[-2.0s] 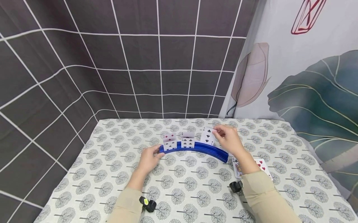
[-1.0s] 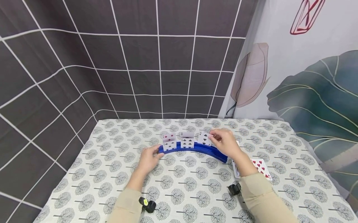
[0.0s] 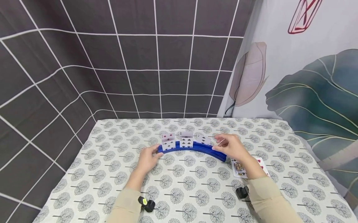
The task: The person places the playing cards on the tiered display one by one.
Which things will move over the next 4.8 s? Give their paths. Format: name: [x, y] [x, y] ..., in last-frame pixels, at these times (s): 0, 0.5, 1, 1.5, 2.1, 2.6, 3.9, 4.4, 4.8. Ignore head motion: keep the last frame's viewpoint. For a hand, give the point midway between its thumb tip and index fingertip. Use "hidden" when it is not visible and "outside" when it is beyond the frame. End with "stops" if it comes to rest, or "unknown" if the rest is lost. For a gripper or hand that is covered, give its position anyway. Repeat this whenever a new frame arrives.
right hand: [216, 144] [222, 144] [226, 145] [231, 146] [235, 147] [239, 148] [248, 154] [252, 157] [255, 160]

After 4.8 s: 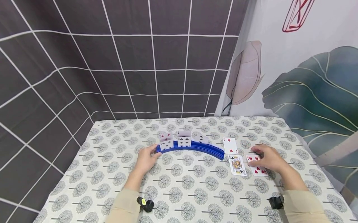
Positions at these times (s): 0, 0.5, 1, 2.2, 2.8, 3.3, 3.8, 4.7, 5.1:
nine of hearts playing card: [257, 166] [257, 166] [258, 165] [253, 146] [248, 144] [243, 142] [239, 139] [231, 141] [228, 141]
right hand: [253, 158] [258, 161] [259, 163] [261, 142] [255, 140] [250, 138] [245, 137] [238, 137] [233, 137]

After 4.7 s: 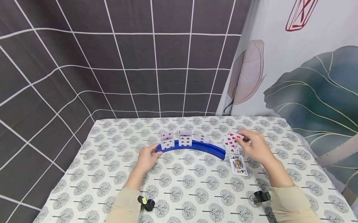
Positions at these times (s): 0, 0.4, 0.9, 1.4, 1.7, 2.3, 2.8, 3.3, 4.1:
nine of hearts playing card: [233, 141] [229, 141] [223, 141] [217, 143] [213, 144] [206, 145] [203, 144] stops
right hand: [239, 137] [234, 137] [228, 139] [223, 141] [219, 142] [213, 144] [210, 143] stops

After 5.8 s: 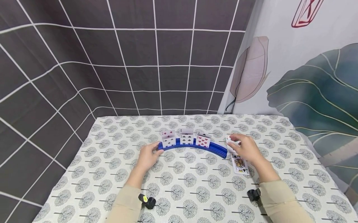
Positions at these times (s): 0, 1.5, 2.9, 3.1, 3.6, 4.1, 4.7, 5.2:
two of hearts playing card: [232, 147] [233, 141] [232, 139] [231, 138] [226, 138] [222, 139] stops
right hand: [232, 141] [236, 140] [239, 136] [238, 135] [234, 134] [228, 138] [227, 147] [231, 149]

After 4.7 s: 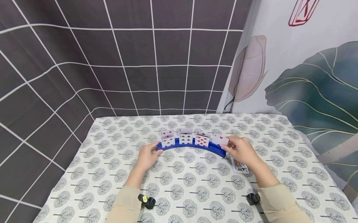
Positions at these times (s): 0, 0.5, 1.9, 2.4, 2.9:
king of spades playing card: [239, 165] [239, 165] [241, 161] [240, 152] [233, 149]
right hand: [226, 146] [230, 148] [241, 157] [242, 148] [237, 147]

